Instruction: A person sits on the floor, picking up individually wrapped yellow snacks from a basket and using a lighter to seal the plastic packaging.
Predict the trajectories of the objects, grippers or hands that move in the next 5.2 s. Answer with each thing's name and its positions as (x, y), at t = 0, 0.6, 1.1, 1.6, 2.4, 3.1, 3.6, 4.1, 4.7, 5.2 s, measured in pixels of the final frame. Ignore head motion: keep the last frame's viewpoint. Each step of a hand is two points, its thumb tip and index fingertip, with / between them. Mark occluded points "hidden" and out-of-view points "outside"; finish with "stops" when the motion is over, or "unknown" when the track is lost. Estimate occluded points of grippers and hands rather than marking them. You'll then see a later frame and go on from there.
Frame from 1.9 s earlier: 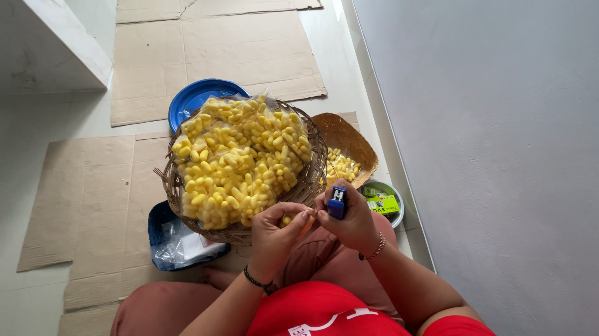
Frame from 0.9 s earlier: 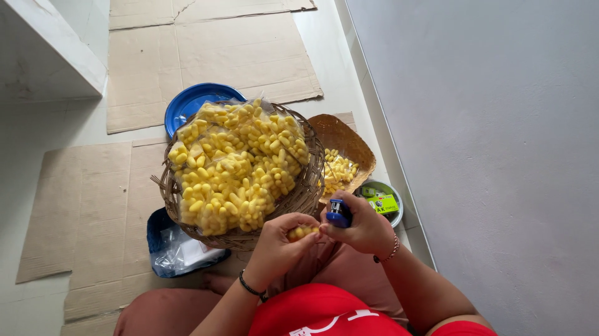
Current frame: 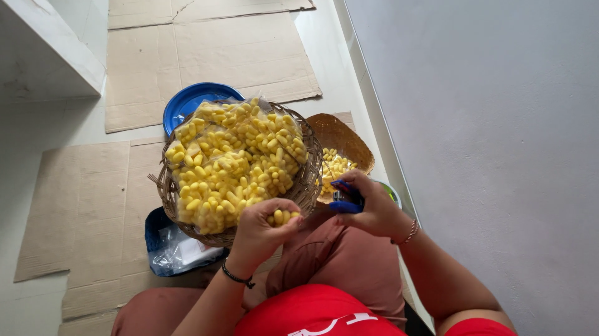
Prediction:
blue stapler: (345, 198) (330, 194) (325, 198) (321, 201) (337, 189) (343, 204) (339, 204) (361, 193) (359, 201) (358, 202)
small clear packet of yellow snacks: (283, 217) (289, 200) (292, 201) (294, 202) (299, 208) (309, 224) (311, 221) (322, 207) (324, 201) (326, 200)
left hand: (299, 221)/(299, 215) (304, 201)/(301, 192) (305, 202)/(303, 194) (305, 202)/(304, 193) (314, 212)/(316, 201) (312, 215)/(310, 212) (317, 211)/(318, 214) (332, 210)/(335, 205) (337, 205)/(340, 198) (337, 205)/(339, 197)
right hand: (328, 223)/(335, 182) (330, 220)/(324, 181) (328, 214)/(322, 186) (327, 213)/(326, 192) (314, 207)/(321, 189) (323, 214)/(328, 206) (319, 213)/(324, 201) (343, 208)/(350, 192) (349, 219)/(350, 188) (350, 218)/(348, 195)

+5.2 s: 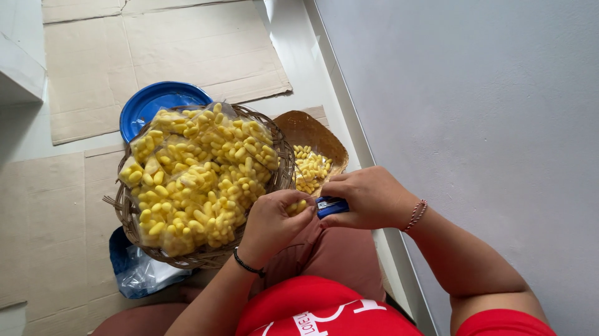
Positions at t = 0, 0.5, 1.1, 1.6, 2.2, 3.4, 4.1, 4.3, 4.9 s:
blue stapler: (332, 206) (327, 209) (323, 212) (324, 210) (328, 190) (326, 216) (327, 217) (326, 215) (377, 187)
small clear packet of yellow snacks: (299, 207) (296, 213) (293, 216) (295, 215) (296, 216) (295, 224) (296, 225) (296, 225) hidden
left hand: (311, 211)/(312, 203) (314, 233)/(313, 203) (309, 228)/(310, 210) (312, 226)/(311, 207) (306, 209)/(306, 201) (309, 213)/(311, 213) (309, 213)/(314, 212) (309, 214)/(313, 211) (308, 264)/(323, 243)
right hand: (326, 224)/(323, 198) (322, 223)/(322, 202) (319, 224)/(326, 207) (312, 222)/(326, 203) (310, 209)/(312, 190) (323, 230)/(318, 205) (324, 230)/(322, 206) (324, 227)/(323, 205) (361, 208)/(363, 176)

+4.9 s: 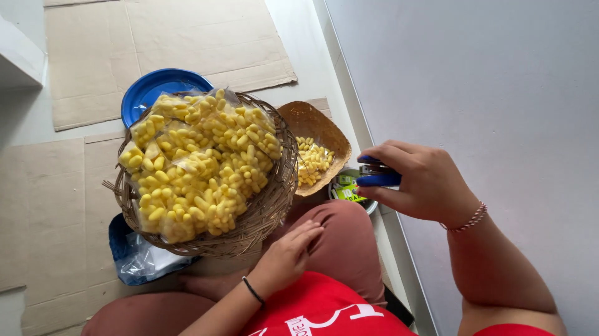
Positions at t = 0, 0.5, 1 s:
blue stapler: (378, 172) (374, 191) (365, 193)
left hand: (305, 249)/(321, 229) (273, 231)/(272, 218) (262, 266)/(270, 247)
right hand: (361, 193)/(364, 160) (358, 213)/(361, 181) (352, 215)/(353, 183)

